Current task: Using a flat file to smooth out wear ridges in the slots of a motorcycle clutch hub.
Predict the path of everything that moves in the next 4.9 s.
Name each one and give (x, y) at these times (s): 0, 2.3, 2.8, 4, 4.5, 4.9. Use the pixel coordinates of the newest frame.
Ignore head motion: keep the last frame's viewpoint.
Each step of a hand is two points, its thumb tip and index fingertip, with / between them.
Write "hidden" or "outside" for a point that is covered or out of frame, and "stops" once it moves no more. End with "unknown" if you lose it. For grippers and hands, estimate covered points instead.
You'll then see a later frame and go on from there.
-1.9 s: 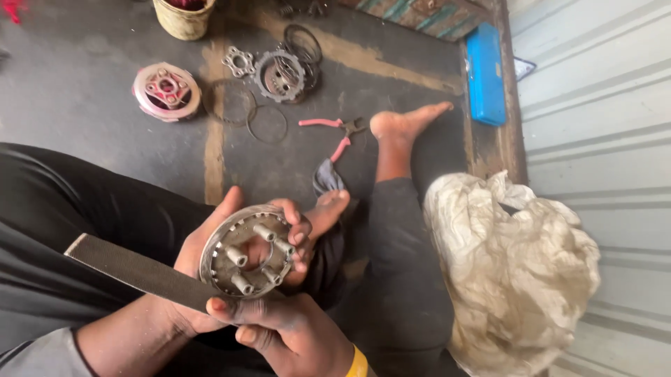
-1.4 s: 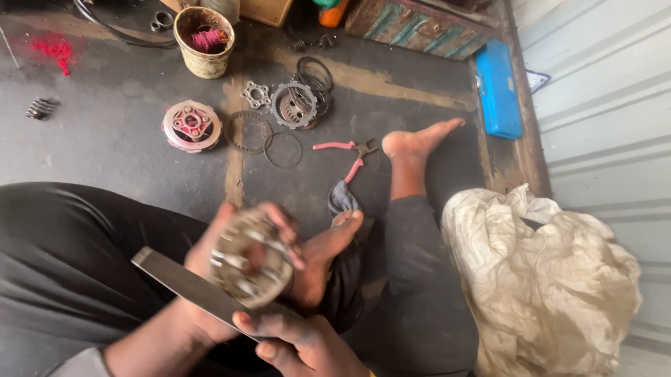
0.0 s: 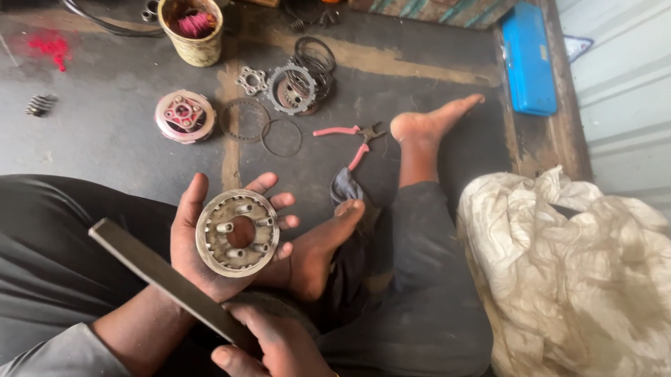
round silver clutch hub with posts: (238, 232) (224, 249) (227, 248) (244, 253) (251, 268) (251, 276)
flat metal file: (173, 285) (134, 310) (144, 305) (181, 310) (183, 322) outside
left hand: (198, 174)/(275, 180) (189, 177)/(284, 189) (194, 181)/(280, 186) (225, 191)/(302, 200) (250, 204)/(323, 233) (257, 211)/(306, 250)

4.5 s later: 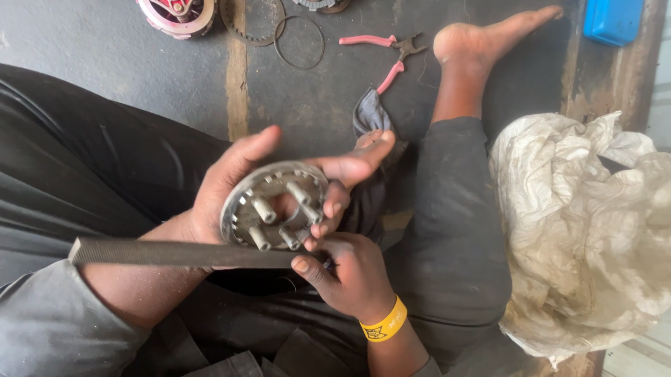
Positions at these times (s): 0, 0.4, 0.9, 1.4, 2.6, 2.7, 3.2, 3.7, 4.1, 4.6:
round silver clutch hub with posts: (275, 207) (276, 217) (283, 233) (290, 246) (273, 224) (265, 218) (269, 221) (236, 191) (276, 223) (262, 225)
flat metal file: (191, 254) (189, 314) (197, 295) (191, 321) (206, 281) (213, 261) (194, 270) (218, 245) (182, 282) (196, 286)
left hand: (274, 127)/(362, 172) (281, 138)/(345, 192) (295, 155)/(331, 225) (312, 175)/(332, 242) (243, 148)/(304, 196) (244, 135)/(299, 185) (231, 141)/(300, 193) (205, 117)/(289, 183) (231, 134)/(311, 195) (238, 138)/(314, 206)
right hand: (289, 265)/(311, 250) (284, 286)/(306, 259) (288, 277)/(312, 262) (284, 286)/(299, 240) (285, 268)/(294, 265) (283, 261)/(297, 264) (282, 267)/(298, 264) (289, 263)/(312, 279) (287, 269)/(294, 266) (287, 273)/(298, 249)

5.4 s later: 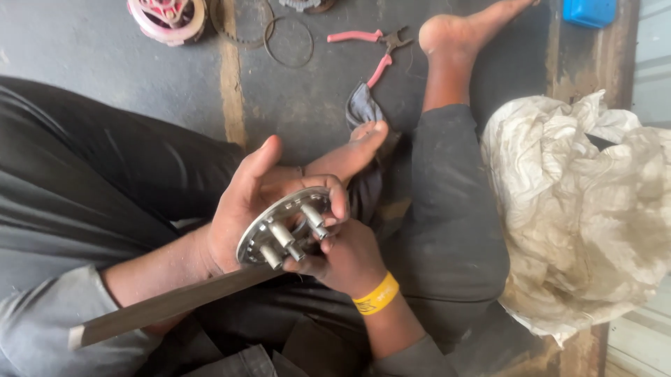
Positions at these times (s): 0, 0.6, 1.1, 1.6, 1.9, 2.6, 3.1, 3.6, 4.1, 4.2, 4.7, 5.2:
round silver clutch hub with posts: (285, 227) (290, 235) (275, 226) (271, 216) (269, 207) (278, 233) (259, 214) (277, 220) (275, 213) (281, 216) (276, 218) (263, 221)
flat metal file: (183, 301) (195, 312) (191, 299) (186, 289) (172, 288) (168, 315) (217, 279) (152, 311) (188, 294) (159, 317) (200, 301) (203, 296)
left hand: (265, 133)/(332, 209) (256, 139)/(332, 217) (248, 149)/(315, 204) (218, 147)/(298, 190) (213, 139)/(298, 184) (257, 143)/(327, 216) (226, 125)/(310, 196) (244, 126)/(325, 204) (231, 130)/(311, 193) (244, 133)/(323, 200) (228, 130)/(318, 200) (222, 145)/(304, 198)
right hand: (286, 269)/(302, 229) (294, 270)/(306, 236) (293, 269)/(302, 237) (288, 263)/(287, 249) (285, 255)/(286, 235) (276, 265)/(293, 222) (296, 259)/(311, 234) (277, 267)/(293, 218) (292, 263)/(292, 230) (280, 267)/(282, 216) (297, 261)/(300, 227) (299, 267)/(309, 242)

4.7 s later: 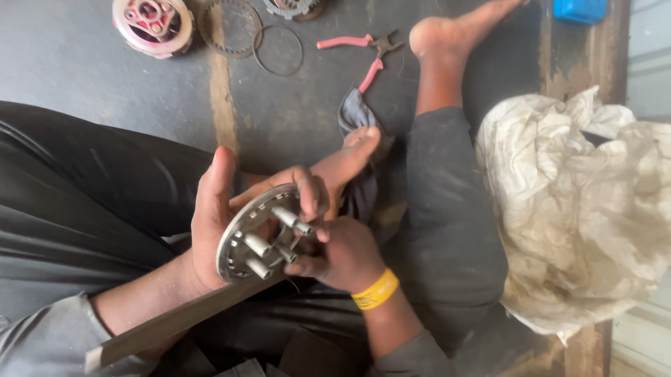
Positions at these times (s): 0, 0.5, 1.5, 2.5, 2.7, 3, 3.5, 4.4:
round silver clutch hub with posts: (262, 232) (249, 237) (240, 226) (221, 197) (219, 207) (216, 213) (213, 233) (257, 174)
flat metal file: (191, 315) (193, 310) (220, 289) (213, 342) (213, 341) (212, 333) (254, 306) (244, 311)
left hand: (211, 145)/(305, 213) (204, 161)/(290, 212) (191, 131)/(293, 205) (174, 94)/(269, 171) (169, 97)/(266, 181) (169, 98)/(289, 169) (169, 105)/(308, 183) (216, 118)/(285, 117)
right hand: (288, 272)/(293, 235) (290, 278)/(301, 251) (293, 269)/(306, 245) (260, 349)/(306, 300) (250, 351)/(299, 307) (245, 337)/(278, 283) (259, 285)/(242, 216) (247, 329)/(279, 287)

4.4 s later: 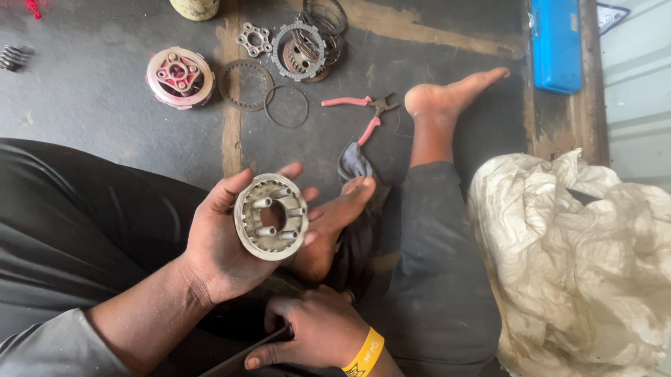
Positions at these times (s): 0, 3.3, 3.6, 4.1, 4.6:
round silver clutch hub with posts: (272, 217) (245, 227) (254, 234) (257, 237) (255, 241)
flat metal file: (247, 353) hidden (231, 309) (242, 312) (216, 286)
left hand: (242, 168)/(298, 169) (235, 183)/(317, 186) (263, 195)/(320, 208) (265, 195)/(289, 205) (267, 202)/(287, 215)

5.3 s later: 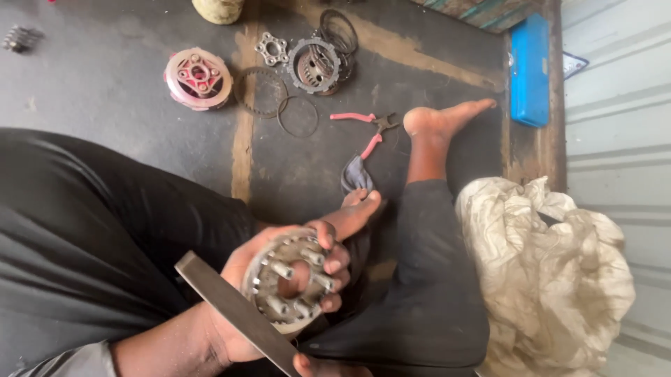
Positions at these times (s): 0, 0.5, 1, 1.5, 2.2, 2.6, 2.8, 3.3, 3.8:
round silver clutch hub with posts: (287, 280) (298, 307) (267, 292) (298, 297) (300, 306) (299, 323) (295, 315) stops
flat metal file: (241, 316) (205, 299) (241, 326) (217, 291) (220, 325) (177, 341) (179, 373) (199, 345) (203, 356)
left hand: (302, 229)/(325, 242) (306, 266)/(334, 275) (284, 245)/(315, 262) (311, 243)/(343, 265) (319, 246)/(356, 287) (303, 238)/(370, 256) (297, 220)/(365, 271) (306, 219)/(374, 209) (306, 217)/(375, 208)
right hand: (395, 184)/(401, 174) outside/(268, 343) outside/(279, 353) outside/(280, 350) outside/(294, 370) outside outside outside/(294, 371) outside

